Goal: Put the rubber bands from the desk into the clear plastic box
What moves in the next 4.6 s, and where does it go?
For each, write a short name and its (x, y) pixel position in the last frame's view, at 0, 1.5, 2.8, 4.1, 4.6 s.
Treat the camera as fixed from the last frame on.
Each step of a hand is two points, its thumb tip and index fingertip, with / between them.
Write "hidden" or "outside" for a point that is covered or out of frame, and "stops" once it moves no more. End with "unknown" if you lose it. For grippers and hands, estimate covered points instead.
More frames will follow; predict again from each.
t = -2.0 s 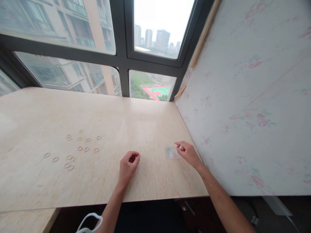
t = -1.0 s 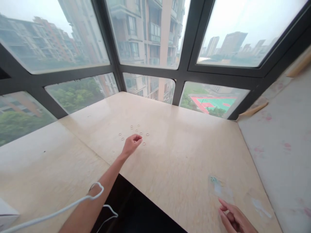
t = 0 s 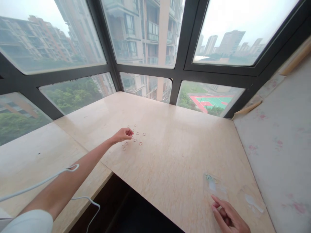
yellow rubber band: (132, 136) (207, 166) hidden hidden hidden
yellow rubber band: (134, 130) (134, 130) hidden (159, 130) (218, 167)
left hand: (132, 137)/(133, 136) (200, 165)/(202, 167) (163, 154)/(164, 155) (162, 149)/(165, 149) (163, 150)/(164, 149)
right hand: (213, 208)/(212, 199) (219, 206)/(213, 196) (134, 131)/(131, 130) (161, 135)/(158, 129) (220, 169)/(218, 167)

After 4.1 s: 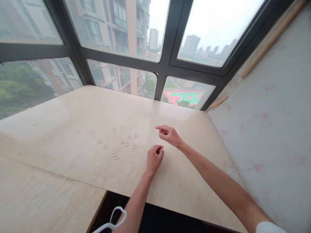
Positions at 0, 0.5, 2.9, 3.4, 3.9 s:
yellow rubber band: (156, 129) (212, 154) hidden hidden hidden
yellow rubber band: (114, 132) (114, 132) (117, 130) (161, 132) (213, 159)
left hand: (161, 149)/(164, 148) (162, 149)/(163, 148) (118, 133)/(120, 129) (164, 133)/(161, 130) (212, 159)/(214, 159)
right hand: (160, 135)/(155, 129) (214, 156)/(211, 154) unknown

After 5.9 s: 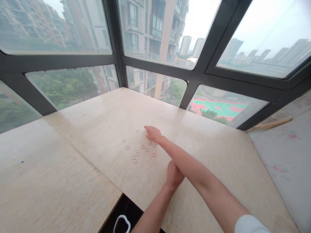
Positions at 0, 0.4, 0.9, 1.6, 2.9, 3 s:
yellow rubber band: hidden hidden (150, 135) (182, 147) (258, 213) (258, 213)
left hand: (185, 165)/(186, 168) (185, 164)/(186, 164) (185, 166)/(186, 168) (183, 162)/(185, 161) stops
right hand: (148, 134)/(144, 130) (147, 133)/(146, 134) (150, 139)/(151, 137) (186, 153)/(181, 147) (281, 229)/(270, 222) outside/(274, 229)

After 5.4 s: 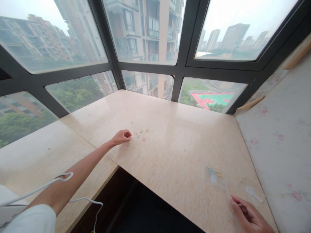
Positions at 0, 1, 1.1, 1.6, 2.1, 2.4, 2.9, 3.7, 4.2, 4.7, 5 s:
brown rubber band: (131, 137) (210, 169) (214, 174) (210, 178) (210, 178) hidden hidden hidden hidden hidden hidden
brown rubber band: (129, 143) (129, 143) (129, 143) (129, 143) (129, 143) (129, 143) (129, 143) (131, 145) (156, 146) (198, 163) (209, 169)
left hand: (131, 139)/(131, 138) (212, 168)/(215, 170) (214, 173)/(218, 173) (212, 174)/(216, 172) (191, 164)/(192, 165) (176, 157)/(177, 159) unknown
right hand: (233, 202)/(233, 200) (235, 198)/(230, 196) (234, 198)/(230, 196) (235, 198)/(230, 195) (236, 199)/(232, 197) (219, 193)/(217, 190) (136, 144)/(134, 139) (132, 146)/(131, 147) (157, 144)/(158, 143) (196, 166)/(201, 161) (212, 172)/(212, 168)

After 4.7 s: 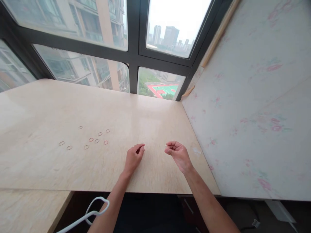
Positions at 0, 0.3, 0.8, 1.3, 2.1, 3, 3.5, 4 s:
brown rubber band: (166, 148) (174, 148) (180, 147) (180, 148) hidden hidden hidden hidden
brown rubber band: (86, 147) (86, 147) (86, 147) (86, 147) (86, 147) (86, 148) (86, 148) (107, 143)
left hand: (143, 147)/(145, 146) (143, 147)/(145, 146) (143, 147)/(145, 145) (143, 147)/(145, 145) (137, 144)/(139, 143) (84, 149)/(85, 150) (83, 154)/(85, 152) (108, 140)/(102, 140)
right hand: (165, 150)/(167, 145) (176, 150)/(175, 147) (182, 149)/(181, 146) (184, 150)/(183, 145) (195, 158)/(195, 155) unknown

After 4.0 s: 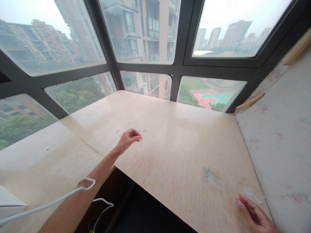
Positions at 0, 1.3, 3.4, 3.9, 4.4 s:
brown rubber band: (141, 138) (212, 173) hidden hidden hidden
brown rubber band: (121, 136) (121, 136) (120, 135) (121, 136) (119, 155)
left hand: (142, 137)/(138, 135) (210, 172)/(210, 173) unknown
right hand: (238, 200)/(239, 198) (242, 200)/(238, 194) (121, 136)/(118, 134) (124, 135)/(120, 134) (117, 151)/(116, 147)

